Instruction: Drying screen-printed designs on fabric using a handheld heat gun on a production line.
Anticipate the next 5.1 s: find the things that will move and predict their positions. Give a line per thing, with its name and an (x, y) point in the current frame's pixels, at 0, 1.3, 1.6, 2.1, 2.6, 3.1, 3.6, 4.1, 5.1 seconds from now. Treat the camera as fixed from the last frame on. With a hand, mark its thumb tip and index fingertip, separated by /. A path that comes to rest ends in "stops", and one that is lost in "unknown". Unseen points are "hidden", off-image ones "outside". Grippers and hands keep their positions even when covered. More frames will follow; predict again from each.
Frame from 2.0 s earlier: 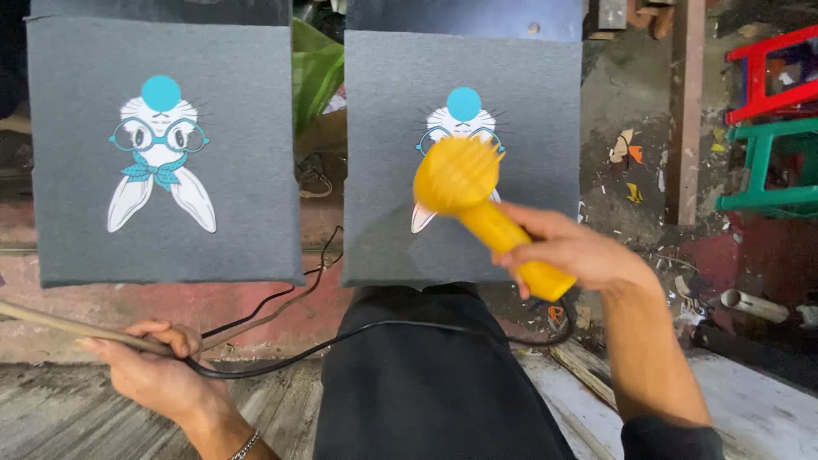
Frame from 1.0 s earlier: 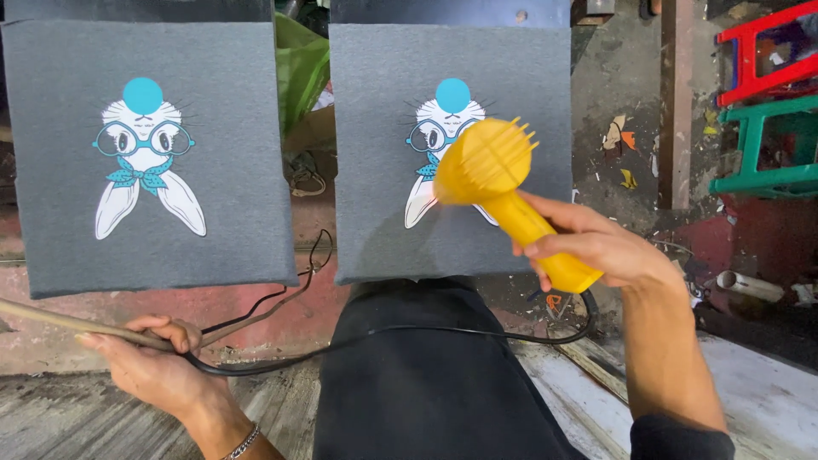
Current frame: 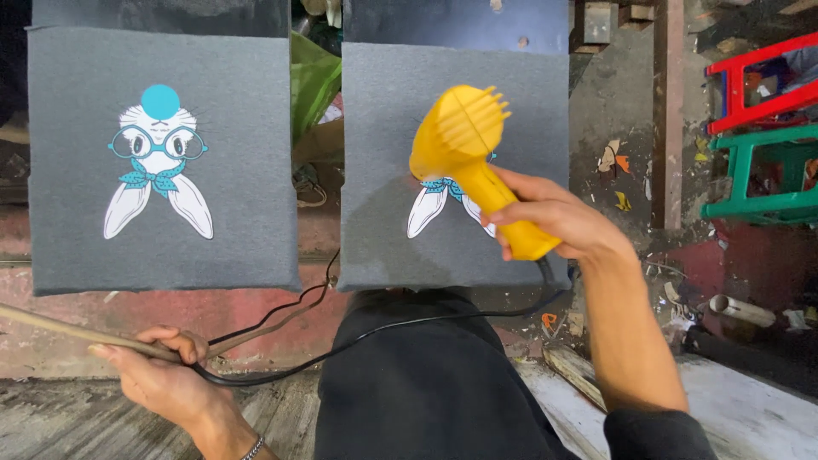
yellow heat gun: (474, 170) (498, 143) (493, 120) (470, 104) (554, 82) (510, 83) (283, 109) outside outside
beige and black power cord with taped splice: (153, 350) (155, 346) (145, 371) (152, 371) (135, 370) (68, 409) outside outside outside
left hand: (99, 352)/(174, 337) (103, 349)/(177, 332) (97, 377)/(171, 353) (93, 381)/(170, 351) (82, 377)/(152, 345) (19, 398)/(65, 368) outside outside outside
right hand: (493, 221)/(465, 179) (518, 199)/(493, 157) (505, 174)/(486, 133) (486, 153)/(463, 124) (568, 136)/(547, 99) (532, 135)/(507, 101) (300, 172)/(294, 136) (7, 130)/(30, 87) outside

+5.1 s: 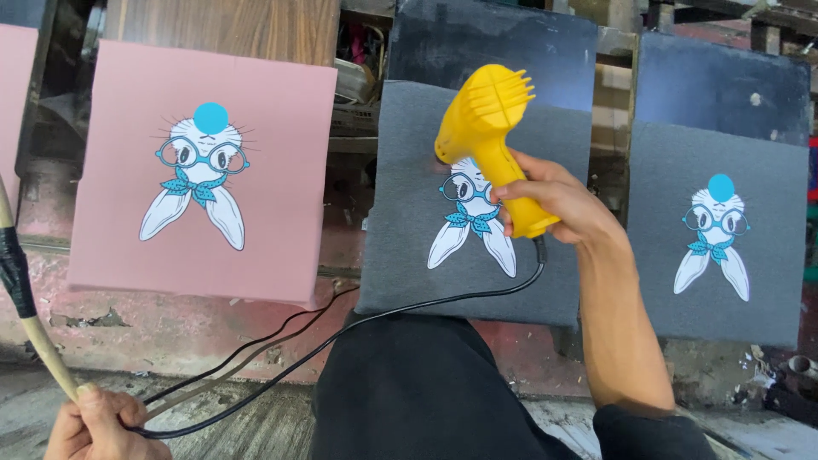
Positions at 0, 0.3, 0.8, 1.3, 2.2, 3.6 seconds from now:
yellow heat gun: (488, 141) (542, 148) (520, 150) (572, 166) (590, 181) (488, 187)
beige and black power cord with taped splice: (84, 402) (86, 396) (95, 384) (96, 383) (125, 368) (127, 374)
left hand: (85, 386)/(120, 415) (86, 381)/(123, 404) (95, 368)/(125, 400) (97, 368)/(123, 400) (132, 359)/(162, 387) (131, 361)/(164, 384)
right hand: (492, 196)/(480, 165) (545, 199)/(533, 168) (521, 204)/(507, 165) (570, 217)/(560, 187) (588, 230)/(580, 202) (490, 243)/(475, 206)

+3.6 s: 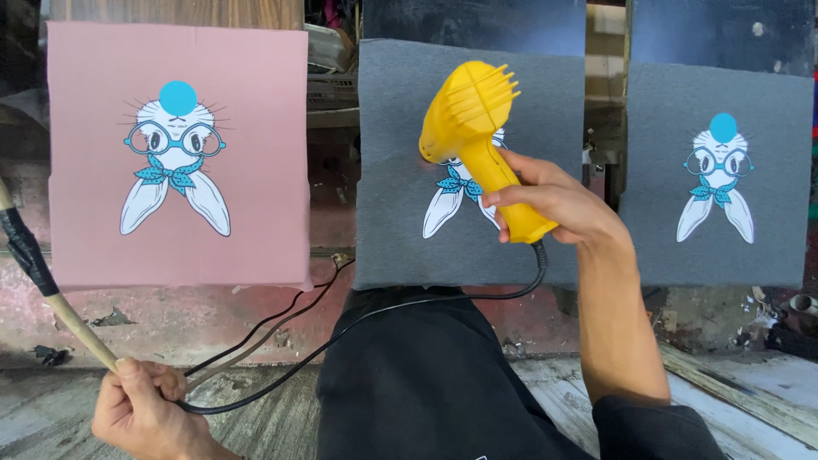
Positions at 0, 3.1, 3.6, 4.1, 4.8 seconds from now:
yellow heat gun: (478, 144) (514, 167) (517, 165) (507, 209) (498, 206)
beige and black power cord with taped splice: (123, 372) (149, 364) (137, 365) (127, 367) (123, 370)
left hand: (125, 359)/(164, 379) (149, 360)/(185, 357) (144, 362)/(173, 363) (124, 359)/(166, 361) (121, 363)/(166, 365)
right hand: (484, 205)/(467, 167) (540, 222)/(524, 200) (528, 232)/(508, 184) (532, 262)/(501, 211) (514, 268)/(487, 210)

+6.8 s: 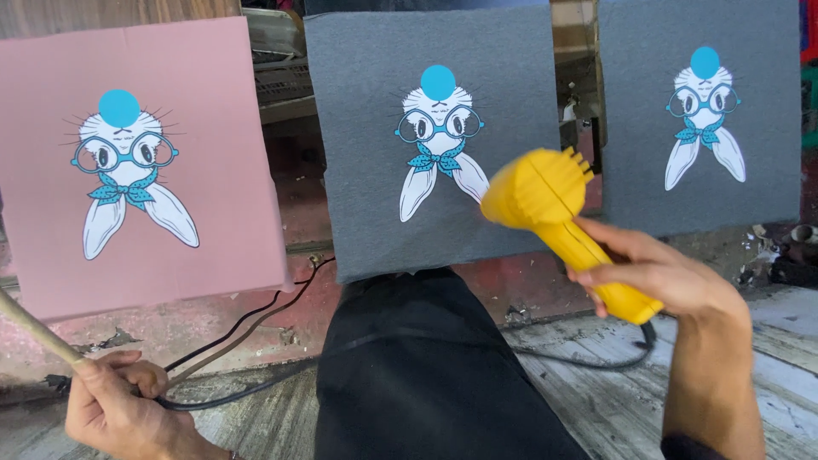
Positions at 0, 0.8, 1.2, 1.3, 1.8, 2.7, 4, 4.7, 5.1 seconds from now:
yellow heat gun: (555, 224) (520, 95) (493, 55) (487, 24) (138, 105) (20, 83) outside outside outside
beige and black power cord with taped splice: (84, 365) (8, 387) (55, 455) (25, 455) outside outside outside outside outside
left hand: (80, 360)/(138, 358) outside/(72, 387) (99, 459)/(73, 442) outside/(23, 455) outside outside outside outside outside
right hand: (582, 277)/(550, 226) (541, 155)/(515, 112) (517, 112)/(493, 80) (499, 97)/(482, 58) (159, 186)/(155, 126) (26, 163)/(54, 110) outside outside/(23, 133) outside

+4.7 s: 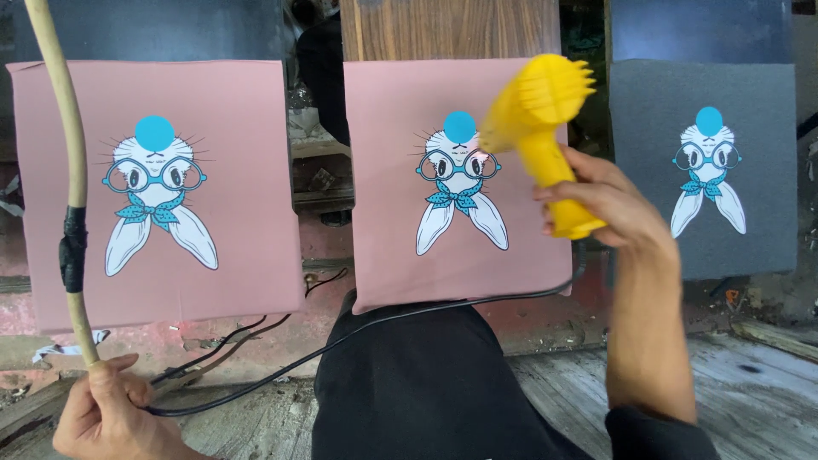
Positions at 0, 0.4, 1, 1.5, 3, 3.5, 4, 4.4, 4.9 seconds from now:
yellow heat gun: (537, 138) (477, 147) (506, 149) (559, 155) (490, 199) (500, 217) (525, 231) (492, 236) (489, 242)
beige and black power cord with taped splice: (96, 367) (89, 394) (97, 371) (93, 379) (104, 387) (119, 372) (124, 381) stops
left hand: (97, 363)/(136, 372) (88, 388)/(128, 387) (101, 368)/(134, 365) (95, 375)/(134, 381) (109, 381)/(145, 384) (120, 367)/(152, 361) (128, 378)/(161, 372) stops
right hand: (538, 199)/(527, 152) (492, 207)/(474, 156) (511, 211)/(497, 163) (556, 215)/(545, 177) (508, 258)/(485, 201) (517, 278)/(496, 219) (544, 290)/(521, 230) (513, 294)/(486, 241) (510, 303)/(484, 249)

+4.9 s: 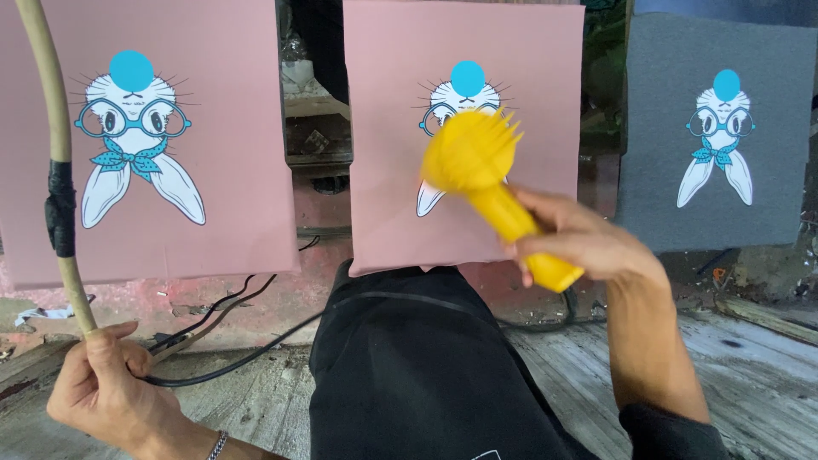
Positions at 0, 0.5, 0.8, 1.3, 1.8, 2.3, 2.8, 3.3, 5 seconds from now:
yellow heat gun: (489, 192) (501, 217) (513, 184) (547, 178) (557, 213) (577, 227) (565, 119) (578, 65) (67, 50)
beige and black power cord with taped splice: (92, 335) (98, 323) (94, 319) (91, 311) (97, 293) (102, 293) (67, 311) outside outside
left hand: (96, 325)/(134, 328) (103, 316)/(138, 316) (99, 316)/(137, 314) (96, 306)/(135, 307) (102, 289)/(140, 295) (108, 289)/(146, 292) (69, 303)/(116, 308) outside/(20, 347) outside
right hand: (509, 255)/(484, 200) (522, 279)/(489, 230) (529, 250)/(510, 190) (562, 240)/(543, 178) (579, 275)/(551, 223) (598, 289)/(569, 247) (578, 189)/(557, 126) (582, 138)/(562, 89) (61, 123)/(91, 77)

